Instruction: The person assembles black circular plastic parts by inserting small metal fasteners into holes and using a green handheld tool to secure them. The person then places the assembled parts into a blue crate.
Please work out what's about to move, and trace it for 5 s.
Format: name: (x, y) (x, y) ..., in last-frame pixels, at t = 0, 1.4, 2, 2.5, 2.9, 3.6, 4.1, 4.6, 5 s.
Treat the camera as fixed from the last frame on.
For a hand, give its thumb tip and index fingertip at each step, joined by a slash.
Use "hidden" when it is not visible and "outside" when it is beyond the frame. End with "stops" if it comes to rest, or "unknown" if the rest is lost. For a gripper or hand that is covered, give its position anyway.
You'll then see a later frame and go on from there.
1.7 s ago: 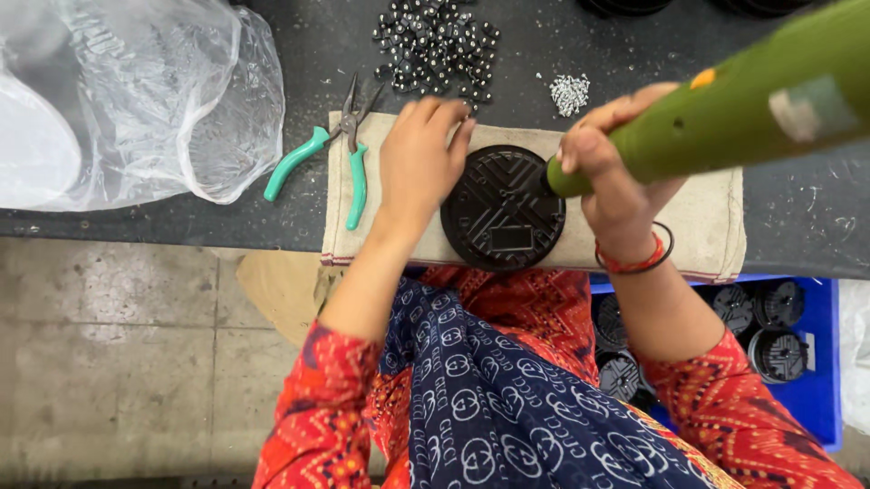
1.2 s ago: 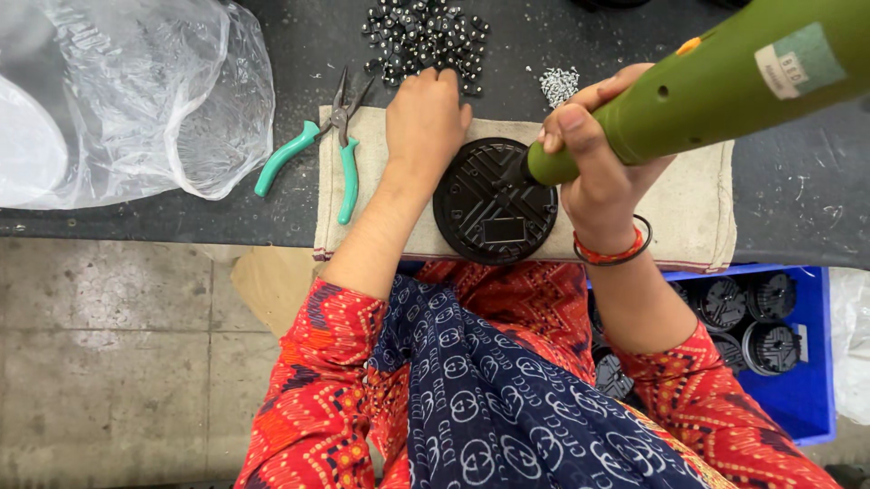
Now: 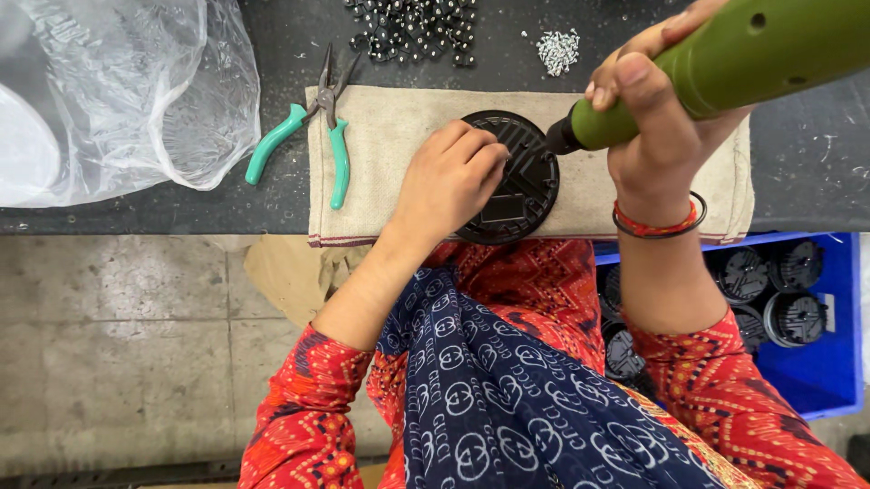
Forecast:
green electric screwdriver: (707, 75) (647, 79) (656, 79) (641, 82) (641, 91) (682, 36) (793, 27) outside outside
black round plastic housing: (495, 178) (495, 178) (488, 173) (489, 174) (492, 175) (495, 195) (487, 153) stops
clear plastic bag of white discs: (125, 98) (125, 98) (125, 98) (125, 98) (125, 98) (125, 98) (125, 98) outside outside
small black metal fastener: (507, 153) (497, 156) (488, 157) (488, 157) (488, 157) (485, 177) hidden hidden hidden
left hand: (499, 165)/(500, 153) (486, 169)/(492, 159) (463, 161)/(469, 138) (463, 161)/(468, 139) (465, 161)/(470, 139) (468, 236)/(488, 186) (366, 94)/(366, 81) (106, 103)/(4, 88) (51, 145)/(26, 141)
right hand: (633, 58)/(672, 41) (559, 77)/(595, 59) (591, 64)/(621, 49) (591, 67)/(618, 50) (585, 78)/(623, 57) outside (776, 73)/(697, 75) (654, 122)/(624, 132) (650, 125)/(620, 137)

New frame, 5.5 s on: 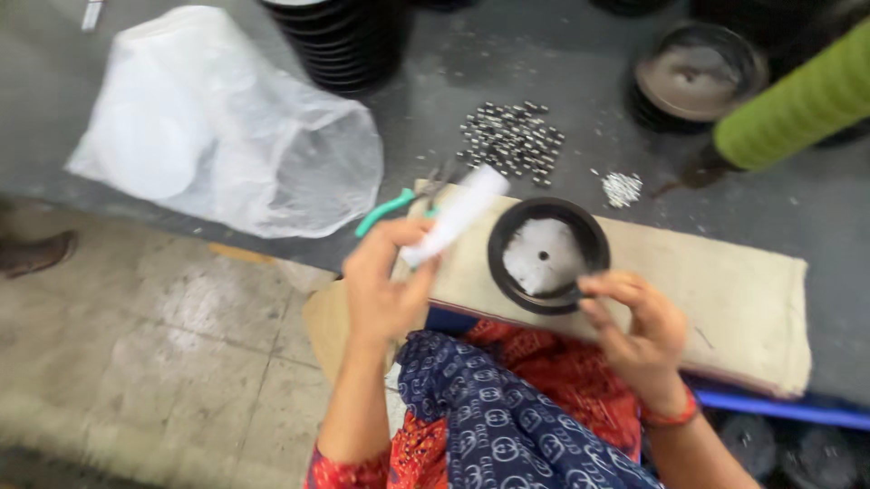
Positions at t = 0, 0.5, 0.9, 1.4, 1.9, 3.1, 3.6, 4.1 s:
black round plastic housing: (548, 255) (548, 255) (548, 254) (572, 300) (570, 302) (569, 299) (570, 296) (553, 297)
white plastic disc: (455, 215) (568, 282) (570, 289) (585, 315) hidden hidden hidden hidden
left hand: (427, 252)/(417, 238) (504, 290)/(512, 263) (522, 255)/(518, 236) (577, 356)/(573, 272) (571, 332)/(575, 280) (574, 317)/(582, 272) (576, 315)/(581, 266) (565, 309)/(574, 264)
right hand: (593, 296)/(601, 280) (614, 312)/(610, 289) (605, 300)/(609, 284) (592, 306)/(629, 284) (587, 303)/(636, 281) (655, 230)/(654, 222) (629, 203)/(633, 198) (603, 308)/(590, 291)

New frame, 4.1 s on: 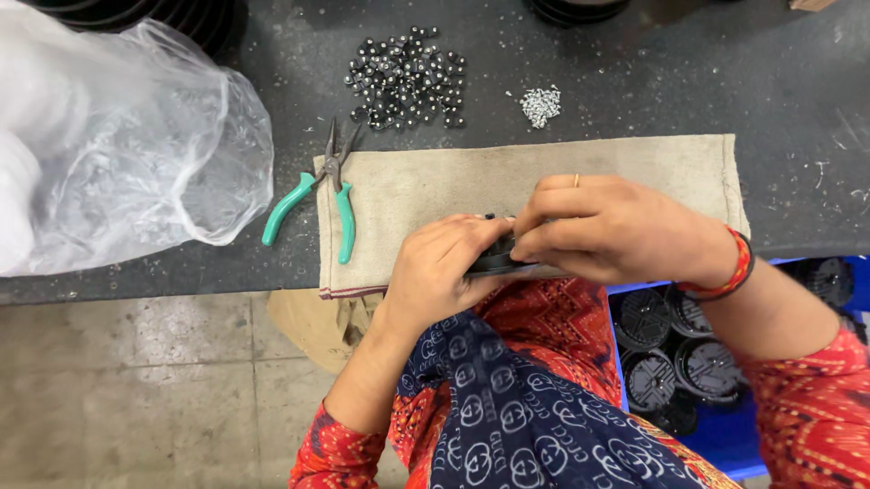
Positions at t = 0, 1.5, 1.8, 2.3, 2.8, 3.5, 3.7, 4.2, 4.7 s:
green electric screwdriver: (818, 105) (818, 105) (818, 105) (818, 105) (818, 105) (766, 153) (754, 163) (744, 167) (751, 158)
black round plastic housing: (500, 253) (501, 252) (500, 253) (500, 253) (508, 247) (508, 244) (507, 242) (507, 244) (508, 236)
left hand: (508, 270)/(503, 223) (502, 272)/(502, 223) (506, 270)/(501, 222) (505, 269)/(502, 222) (497, 266)/(505, 218) (504, 262)/(500, 214) (510, 261)/(500, 213) (508, 262)/(502, 214) (518, 256)/(506, 206)
right hand: (541, 266)/(522, 253) (556, 260)/(516, 245) (555, 264)/(516, 248) (551, 262)/(516, 250) (585, 254)/(564, 228) (735, 154)/(739, 132) (712, 169)/(714, 151) (669, 177)/(693, 142) (610, 179)/(656, 142)

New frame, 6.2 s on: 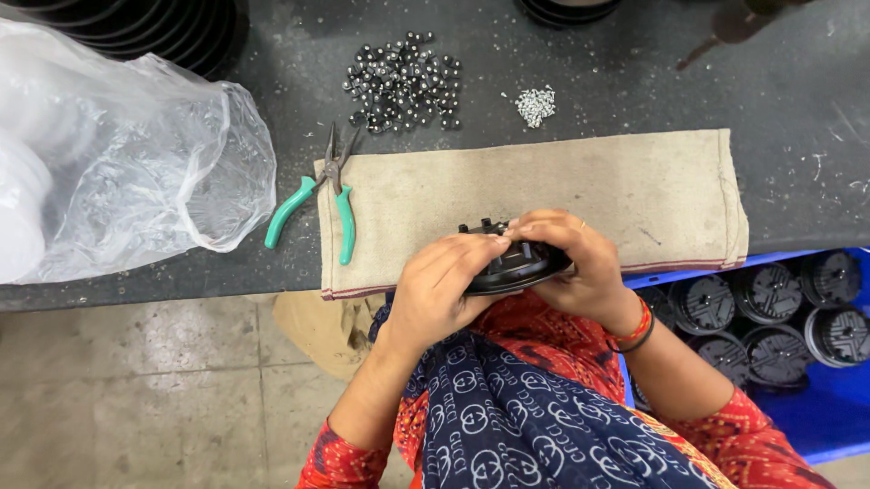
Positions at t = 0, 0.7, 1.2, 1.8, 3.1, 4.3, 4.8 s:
green electric screwdriver: (741, 19) (741, 19) (741, 19) (741, 19) (741, 19) (718, 183) (704, 184)
left hand: (509, 288)/(500, 241) (515, 277)/(497, 239) (514, 282)/(492, 242) (504, 280)/(497, 238) (493, 277)/(491, 231) (508, 270)/(490, 225) (506, 269)/(490, 223)
right hand: (523, 270)/(530, 229) (540, 125)/(547, 113) (563, 151)/(571, 149) (541, 272)/(518, 268) (726, 177)/(743, 155) (615, 200)/(651, 163) (596, 208)/(636, 168)

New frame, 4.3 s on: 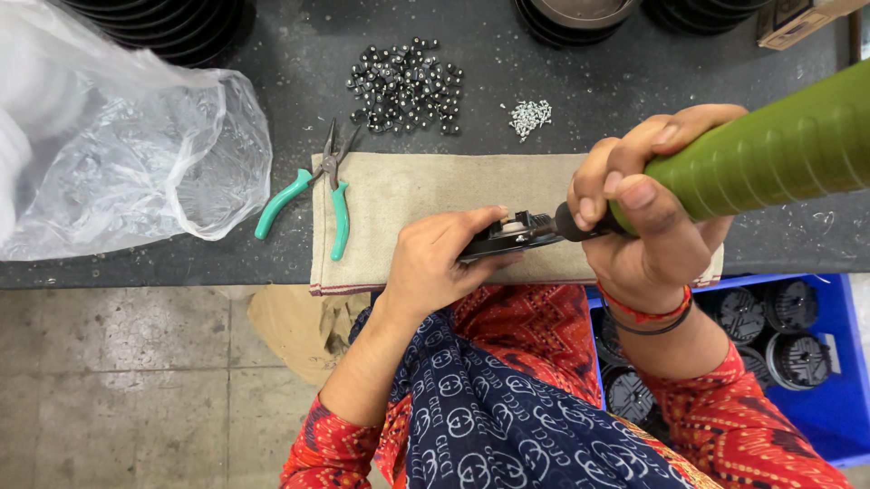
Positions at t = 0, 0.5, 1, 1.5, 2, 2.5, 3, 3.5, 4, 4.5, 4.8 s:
green electric screwdriver: (734, 166) (719, 168) (735, 151) (763, 122) outside outside outside (765, 52) (699, 111) (694, 123) (687, 94)
black round plastic housing: (506, 238) (504, 237) (507, 238) (524, 261) (670, 232) (846, 155) stops
black round plastic housing: (582, 8) (582, 8) (582, 8) (582, 8) (582, 8) outside (518, 153) (494, 229) (491, 222) stops
white plastic disc: hidden hidden hidden hidden (671, 232) (849, 154) stops
small silver screw: (519, 238) (519, 238) (520, 238) (520, 272) hidden hidden hidden hidden hidden hidden hidden
left hand: (512, 257)/(499, 211) (510, 256)/(500, 208) (511, 257)/(502, 206) (526, 294)/(501, 238) (578, 182)/(585, 153) (613, 11)/outside (535, 70)/(525, 99) (520, 248)/(490, 193) (517, 279)/(473, 192) (458, 175)/(458, 161) (462, 132)/(460, 122)
right hand: (634, 181)/(668, 149) (616, 188)/(656, 152) (580, 195)/(621, 161) (678, 174)/(701, 100) (698, 237)/(719, 209) (845, 206)/(842, 204) (852, 149)/(856, 143) outside (579, 133)/(605, 119) (555, 147)/(583, 132) (557, 132)/(584, 117)

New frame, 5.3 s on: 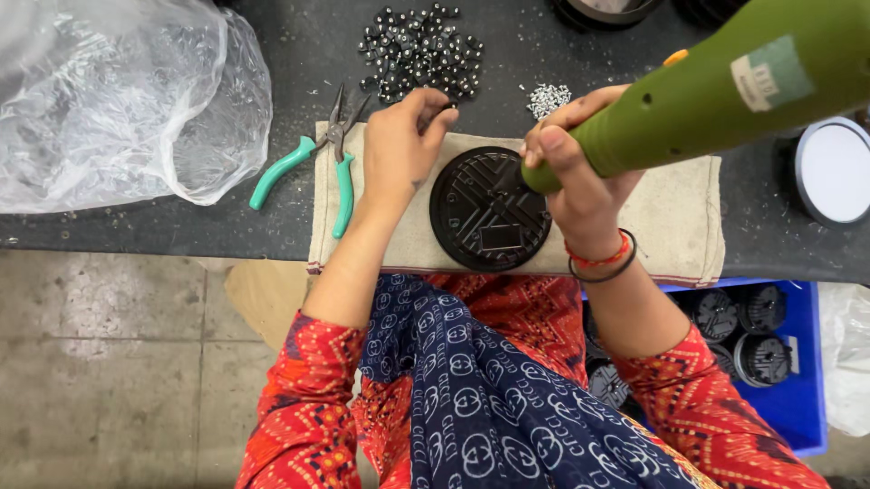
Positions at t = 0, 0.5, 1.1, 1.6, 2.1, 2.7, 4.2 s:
green electric screwdriver: (687, 109) (680, 135) (696, 109) (698, 121) (676, 117) (661, 119) (653, 84)
small black metal fastener: (453, 106) (442, 119) (505, 179) (506, 182) (507, 182) (503, 183) (492, 191)
left hand: (453, 112)/(444, 100) (435, 122)/(430, 114) (496, 186)/(495, 174) (499, 189)/(501, 177) (489, 195)/(499, 184) (489, 196)/(497, 184) (487, 222)/(476, 178)
right hand: (552, 131)/(580, 116) (557, 147)/(586, 135) (601, 116)/(630, 103) (608, 124)/(637, 115) (590, 115)/(617, 107) (567, 123)/(598, 111) (581, 90)/(605, 74)

